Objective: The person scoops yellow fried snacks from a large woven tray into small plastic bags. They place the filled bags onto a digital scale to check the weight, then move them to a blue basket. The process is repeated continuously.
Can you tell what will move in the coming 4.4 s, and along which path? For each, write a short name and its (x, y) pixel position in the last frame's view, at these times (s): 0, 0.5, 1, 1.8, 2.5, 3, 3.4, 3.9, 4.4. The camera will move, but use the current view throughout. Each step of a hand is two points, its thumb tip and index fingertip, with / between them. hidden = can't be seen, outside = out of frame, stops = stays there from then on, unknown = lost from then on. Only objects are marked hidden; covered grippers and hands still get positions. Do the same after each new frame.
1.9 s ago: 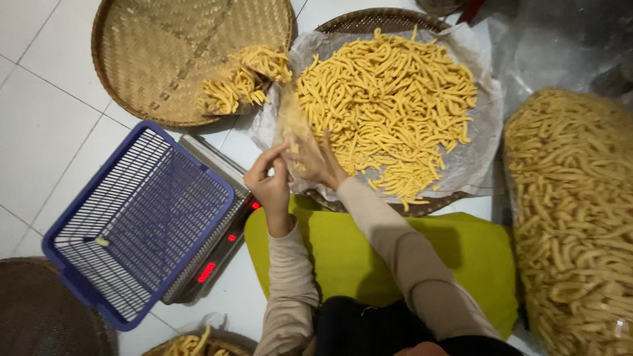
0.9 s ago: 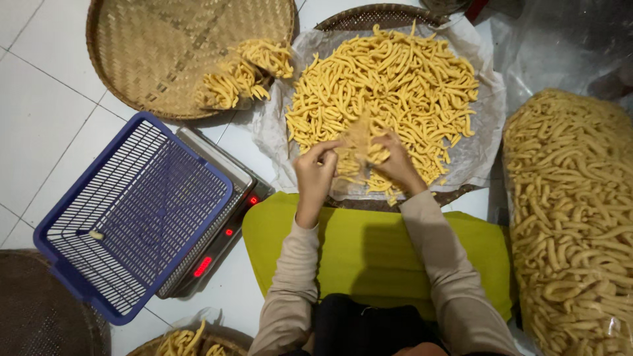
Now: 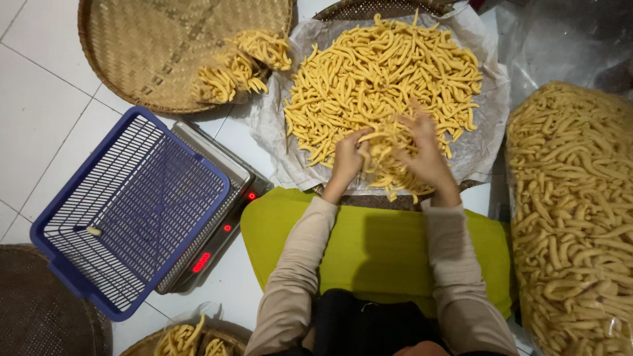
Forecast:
small clear plastic snack bag: (381, 156) (367, 151) (383, 154) (385, 148) (356, 154) (380, 150) (382, 150) (366, 146) (355, 145)
left hand: (367, 140)/(372, 130) (361, 141)/(365, 137) (373, 151)/(375, 128) (367, 149)/(372, 126) (339, 145)/(339, 138) (367, 153)/(365, 125) (371, 153)/(370, 123) (352, 141)/(360, 122) (342, 135)/(342, 133)
right hand: (390, 151)/(396, 118) (369, 168)/(372, 138) (404, 144)/(411, 129) (415, 125)/(435, 105) (373, 164)/(379, 135) (394, 128)/(399, 100) (386, 159)/(387, 122) (356, 195)/(365, 178) (391, 175)/(389, 153)

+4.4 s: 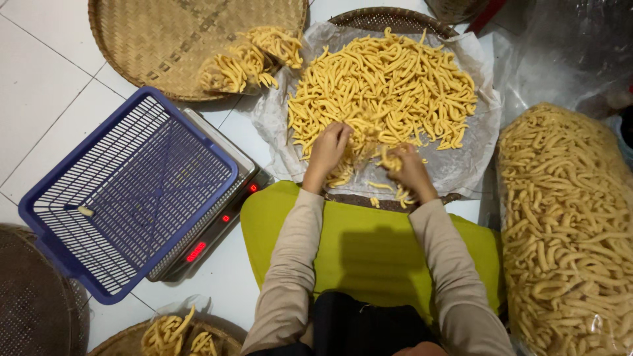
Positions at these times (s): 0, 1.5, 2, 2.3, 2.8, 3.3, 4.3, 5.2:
small clear plastic snack bag: (360, 141) (363, 102) (386, 131) (388, 129) (389, 131) (393, 130) (381, 125) (387, 128)
handful of yellow fried snack sticks: hidden hidden (403, 155) (422, 121) (399, 118) hidden hidden hidden
left hand: (349, 130)/(349, 129) (351, 118)/(349, 113) (371, 137)/(370, 129) (372, 139)/(372, 132) (376, 144)/(378, 135) (376, 141)/(377, 134) (365, 131)/(363, 124) (372, 139)/(372, 132)
right hand: (388, 176)/(388, 154) (359, 152)/(371, 121) (397, 146)/(402, 130) (424, 123)/(433, 110) (387, 134)/(391, 103) (440, 125)/(444, 113) (411, 143)/(417, 130) (443, 143)/(446, 132)

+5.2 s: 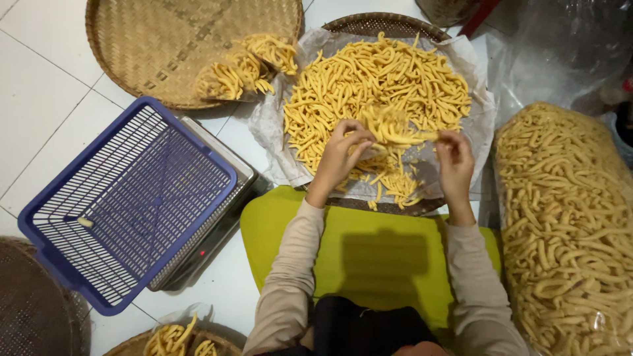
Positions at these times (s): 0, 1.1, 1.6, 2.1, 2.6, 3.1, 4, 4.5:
small clear plastic snack bag: (384, 133) (380, 141) (383, 143) (384, 146) (382, 144) (379, 144) (132, 185) (207, 182)
left hand: (370, 145)/(369, 137) (367, 145)/(366, 137) (378, 157)/(378, 148) (371, 151)/(370, 144) (370, 148)/(368, 140) (367, 147)/(365, 139) (105, 221)/(112, 221) (242, 210)/(242, 207)
right hand: (439, 146)/(442, 135) (409, 160)/(409, 152) (396, 143)/(396, 123) (374, 206)/(369, 197) (408, 181)/(406, 184) (399, 197)/(395, 190) (398, 173)/(400, 161) (395, 174)/(396, 164)

